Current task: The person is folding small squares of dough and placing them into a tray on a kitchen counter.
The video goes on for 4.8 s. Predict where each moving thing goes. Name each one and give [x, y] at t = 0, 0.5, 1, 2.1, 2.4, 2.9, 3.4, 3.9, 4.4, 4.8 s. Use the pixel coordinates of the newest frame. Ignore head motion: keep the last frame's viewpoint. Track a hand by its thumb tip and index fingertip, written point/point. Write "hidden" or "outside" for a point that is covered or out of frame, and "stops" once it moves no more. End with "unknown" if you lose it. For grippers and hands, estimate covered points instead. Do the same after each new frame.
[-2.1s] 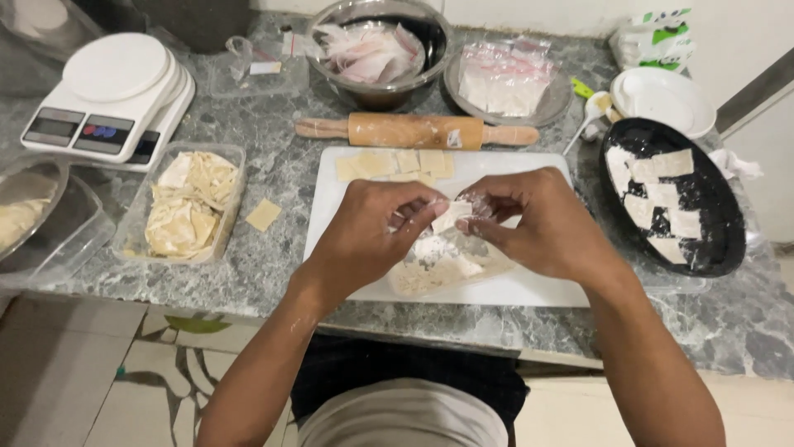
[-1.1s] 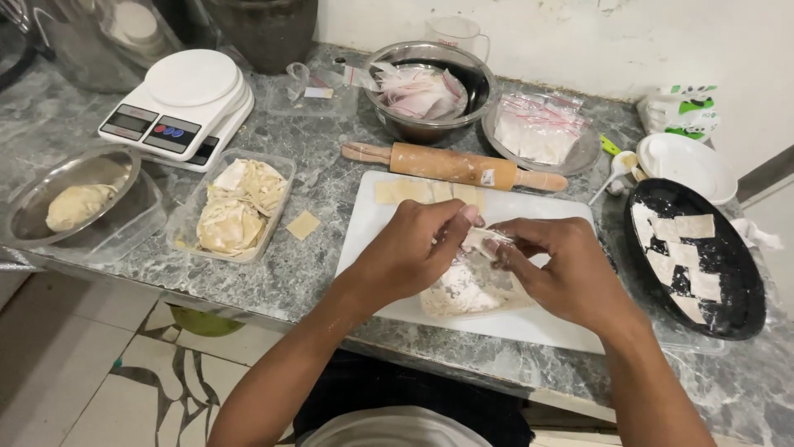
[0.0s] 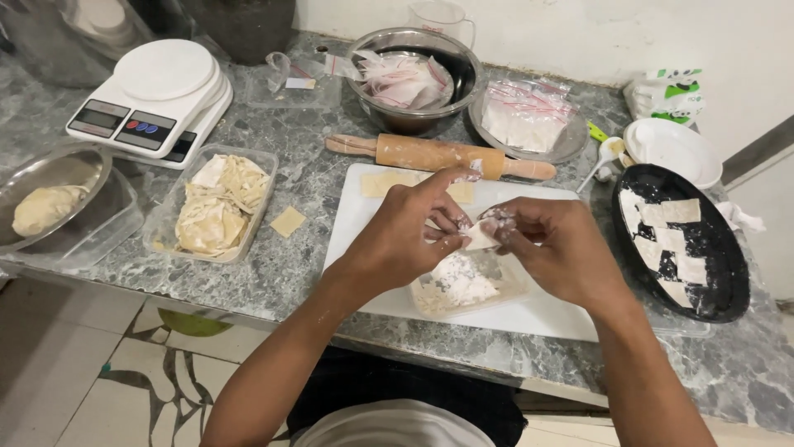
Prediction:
dough square: [480, 236] [477, 241] [692, 186] [697, 239] stops
dough square: hidden hidden hidden hidden hidden [508, 211] [444, 287] [451, 277] [467, 268] [487, 250]
left hand: [463, 242]/[472, 178] [461, 249]/[484, 194] [449, 234]/[438, 185] [437, 232]/[434, 211] [443, 240]/[445, 218] [444, 238]/[443, 206] [434, 225]/[440, 198] [435, 223]/[443, 191] [433, 223]/[441, 195] [482, 270]/[489, 223]
right hand: [496, 235]/[481, 224] [493, 244]/[483, 235] [709, 194]/[723, 176] [498, 223]/[486, 201] [488, 236]/[481, 211] [513, 213]/[505, 210] [467, 274]/[449, 261] [458, 276]/[444, 270] [480, 277]/[460, 264] [501, 252]/[498, 262]

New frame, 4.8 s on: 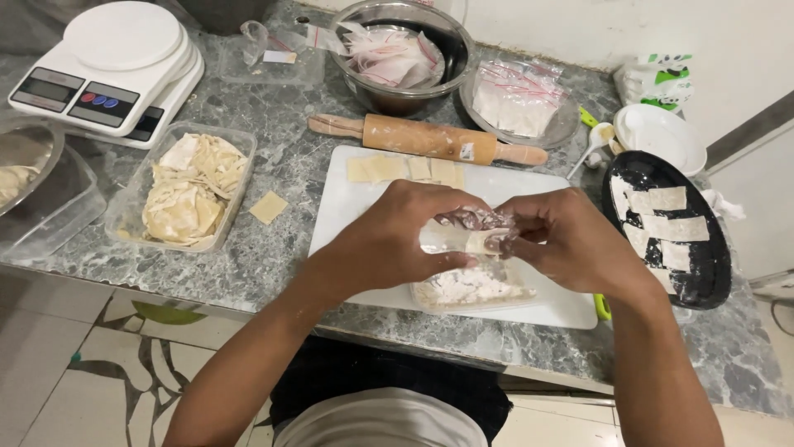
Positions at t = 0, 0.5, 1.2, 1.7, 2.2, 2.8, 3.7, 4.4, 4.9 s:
dough square: [485, 241] [487, 237] [484, 240] [485, 246] [489, 230] [496, 226] [524, 208] [633, 181] [633, 181]
left hand: [482, 264]/[488, 214] [467, 236]/[481, 212] [470, 224]/[481, 208] [474, 233]/[480, 206] [479, 220]/[489, 193] [473, 226]/[487, 182] [473, 221]/[477, 172] [453, 190]/[443, 160] [432, 201]/[429, 160]
right hand: [497, 242]/[494, 253] [485, 254]/[477, 240] [488, 248]/[474, 248] [490, 261]/[465, 250] [507, 231]/[487, 213] [494, 239]/[477, 216] [535, 215]/[525, 198] [663, 141]/[669, 124] [476, 181]/[462, 165]

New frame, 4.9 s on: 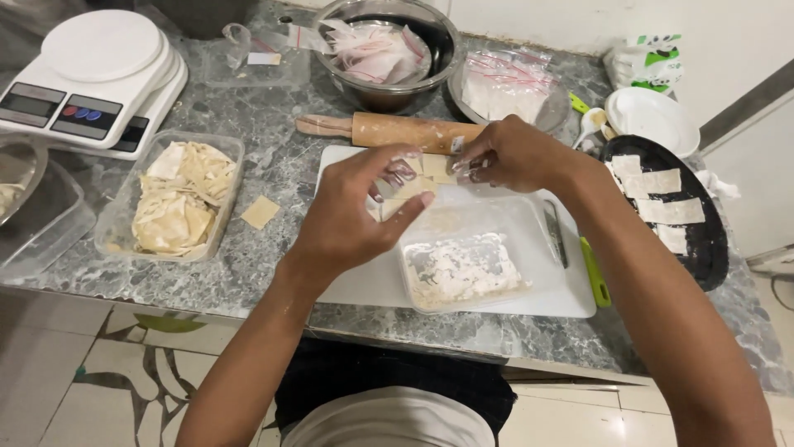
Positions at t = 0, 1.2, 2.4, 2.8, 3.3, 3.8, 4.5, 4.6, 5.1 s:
dough square: [438, 169] [437, 167] [444, 180] [482, 191] [451, 267] [461, 275] [461, 272] [458, 271] [451, 262]
left hand: [423, 197]/[419, 156] [414, 180]/[412, 161] [415, 180]/[413, 164] [432, 203]/[427, 176] [436, 217]/[434, 189] stops
right hand: [469, 174]/[454, 158] [444, 182]/[432, 150] [443, 184]/[440, 166] [519, 189]/[493, 178] [470, 261]/[453, 246] [476, 273]/[462, 263] [474, 278]/[462, 271] [469, 275]/[461, 265] [465, 270]/[457, 257]

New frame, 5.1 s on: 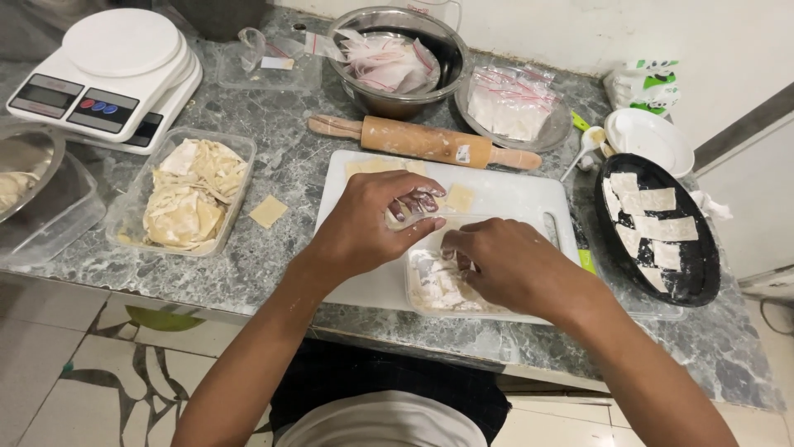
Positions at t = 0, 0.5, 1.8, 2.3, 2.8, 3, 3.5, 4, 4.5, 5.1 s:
dough square: [455, 267] [458, 268] [493, 244] [511, 256] [501, 259] [496, 260] [486, 263] [488, 250] [488, 249] [483, 254]
left hand: [440, 223]/[443, 194] [445, 224]/[446, 195] [486, 253]/[501, 217] [478, 232]/[498, 194] [475, 239]/[494, 199] [476, 240]/[492, 200] [479, 249]/[494, 206] [475, 252]/[499, 214] [471, 250]/[496, 212] [473, 248]/[496, 208]
right hand: [468, 275]/[460, 262] [467, 273]/[451, 257] [506, 252]/[494, 248] [505, 265]/[497, 257] [491, 280]/[499, 274] [492, 283]/[495, 275] [495, 270]/[484, 252] [499, 261]/[492, 241] [502, 257]/[485, 244] [488, 264]/[477, 250]

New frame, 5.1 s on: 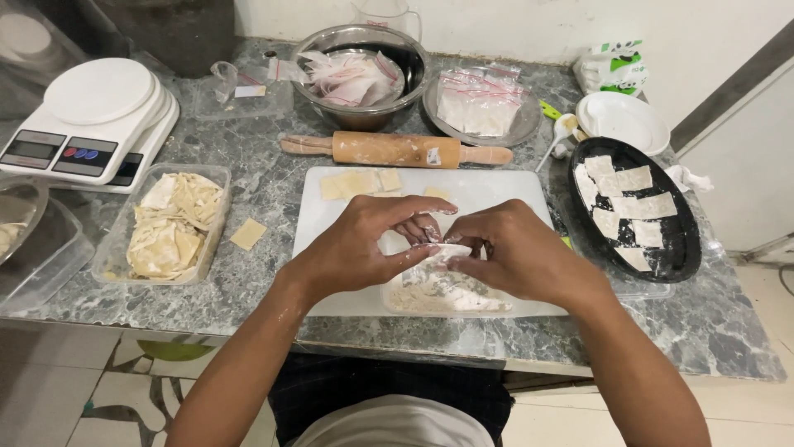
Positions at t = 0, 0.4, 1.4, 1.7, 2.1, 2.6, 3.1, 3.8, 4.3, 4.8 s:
dough square: [448, 252] [446, 247] [445, 235] stops
left hand: [434, 247]/[452, 206] [435, 246]/[453, 204] [435, 250]/[449, 215] [435, 250]/[442, 232] [437, 256]/[445, 239] [439, 237]/[450, 242] [436, 230]/[446, 237] [441, 241]/[443, 240] stops
right hand: [456, 261]/[445, 249] [452, 255]/[440, 249] [469, 239]/[450, 241] [462, 244]/[445, 244] [469, 240]/[456, 253] [466, 247]/[462, 252] [461, 253]/[453, 250] [464, 249]/[443, 247] [459, 249]/[456, 249] [461, 234]/[454, 241]

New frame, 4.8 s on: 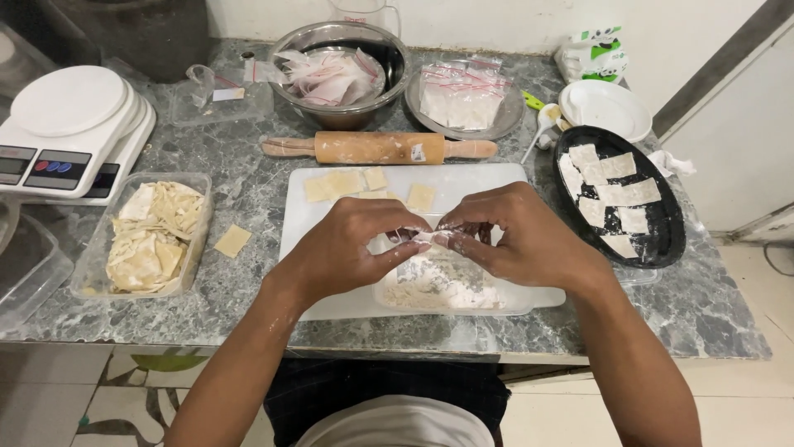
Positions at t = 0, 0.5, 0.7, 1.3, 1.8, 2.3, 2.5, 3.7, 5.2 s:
dough square: [431, 237] [432, 248] [435, 246] [433, 240] [438, 235] [446, 232] [444, 227] [429, 234] [430, 240]
left hand: [426, 242]/[432, 239] [421, 260]/[429, 259] [422, 261]/[426, 262] [423, 254]/[432, 191] [424, 233]/[432, 230] [424, 234]/[429, 242] [426, 241]/[427, 246] [427, 244]/[423, 246] [426, 238]/[429, 242]
right hand: [446, 231]/[439, 239] [448, 246]/[424, 241] [447, 253]/[423, 237] [452, 237]/[436, 227] [450, 234]/[435, 229] [455, 242]/[444, 225] [451, 230]/[435, 217] [440, 233]/[438, 222] [445, 242]/[431, 233]

